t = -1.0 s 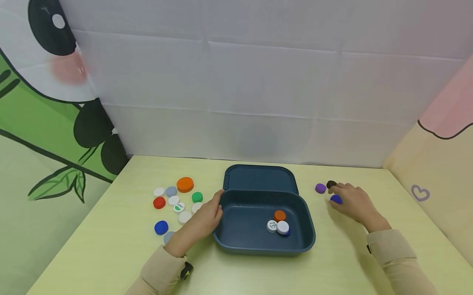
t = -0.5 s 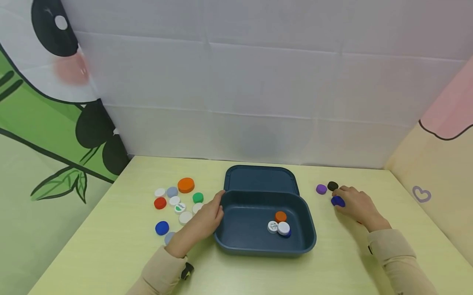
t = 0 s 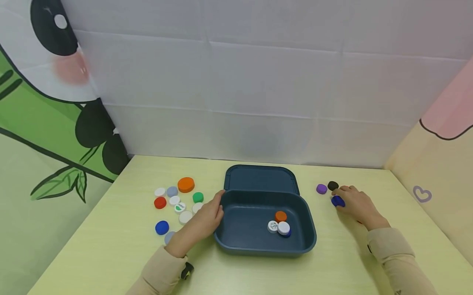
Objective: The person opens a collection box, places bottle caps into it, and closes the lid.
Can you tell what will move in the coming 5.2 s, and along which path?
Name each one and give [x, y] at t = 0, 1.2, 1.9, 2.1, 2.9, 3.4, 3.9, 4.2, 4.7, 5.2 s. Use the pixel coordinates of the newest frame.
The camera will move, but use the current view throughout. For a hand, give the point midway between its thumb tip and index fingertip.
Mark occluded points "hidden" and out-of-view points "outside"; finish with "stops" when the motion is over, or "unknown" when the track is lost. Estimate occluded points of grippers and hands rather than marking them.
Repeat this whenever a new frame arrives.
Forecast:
blue bottle cap: [338, 201] [321, 179] [282, 193] [276, 198] [267, 205] [268, 204] stops
purple bottle cap: [321, 188] [321, 188] [321, 188] [321, 188] [321, 188] [321, 188] [321, 188] [321, 188] [321, 188] [323, 167]
left hand: [218, 197] [222, 191] [222, 191] [222, 191] [222, 191] [222, 191] [222, 191] [222, 191] [222, 191] [225, 187]
right hand: [327, 200] [311, 181] [273, 194] [266, 199] [259, 205] [260, 203] [275, 190] [285, 180] [303, 176] [307, 171]

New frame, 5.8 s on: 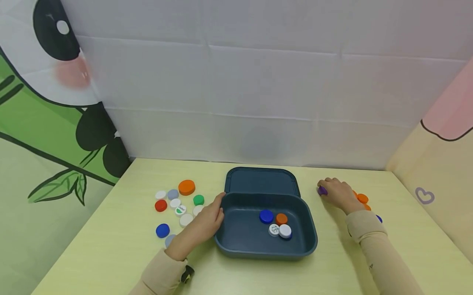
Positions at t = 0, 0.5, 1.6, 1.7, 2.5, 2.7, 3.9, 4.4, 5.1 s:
purple bottle cap: [322, 191] [323, 188] [273, 218] [269, 223] [261, 237] stops
right hand: [313, 191] [313, 188] [264, 217] [260, 222] [252, 237] [252, 236] [309, 203] [336, 210] [342, 216]

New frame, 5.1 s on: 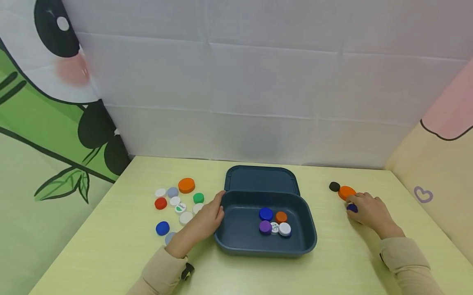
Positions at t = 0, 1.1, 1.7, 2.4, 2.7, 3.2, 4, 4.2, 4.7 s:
small dark blue bottle cap: [353, 208] [330, 196] [297, 198] [275, 212] stops
right hand: [340, 206] [320, 196] [287, 199] [265, 212] [264, 213] [265, 211] [299, 197] [311, 197] [337, 204]

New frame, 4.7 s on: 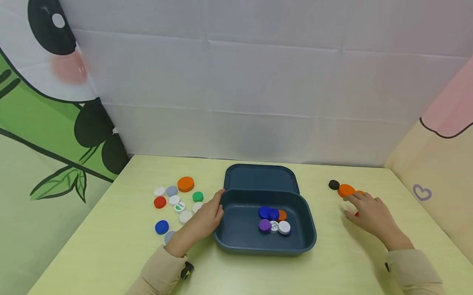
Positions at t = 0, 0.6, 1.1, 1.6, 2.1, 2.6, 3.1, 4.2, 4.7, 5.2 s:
red bottle cap: [358, 214] [362, 215] [361, 215] [349, 206] [321, 203] [291, 218] [277, 234] [275, 238] stops
right hand: [337, 206] [348, 214] [349, 215] [338, 207] [312, 203] [282, 219] [268, 234] [266, 240] [269, 227] [288, 208]

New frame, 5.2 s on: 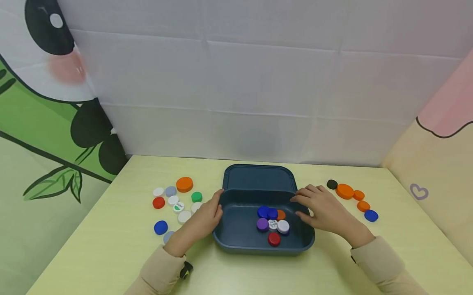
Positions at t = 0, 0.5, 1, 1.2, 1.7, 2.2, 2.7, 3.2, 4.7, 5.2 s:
blue bottle cap: [371, 216] [371, 216] [371, 216] [371, 216] [371, 215] [371, 214] [360, 207] [331, 198] [267, 242] [267, 241]
right hand: [287, 207] [321, 199] [348, 204] [353, 209] [358, 214] [358, 213] [349, 207] [321, 199] [256, 242] [257, 242]

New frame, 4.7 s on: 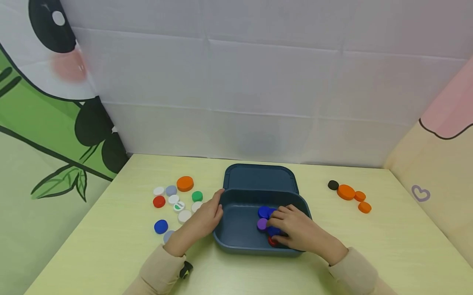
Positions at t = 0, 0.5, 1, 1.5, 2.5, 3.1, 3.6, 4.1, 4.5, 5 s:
small orange bottle cap: [364, 207] [364, 207] [364, 207] [364, 207] [364, 207] [365, 194] [364, 194] [350, 185] [323, 185] [293, 196]
right hand: [263, 232] [263, 232] [274, 217] [302, 195] [350, 197] [353, 198] [352, 198] [337, 191] [308, 191] [277, 204]

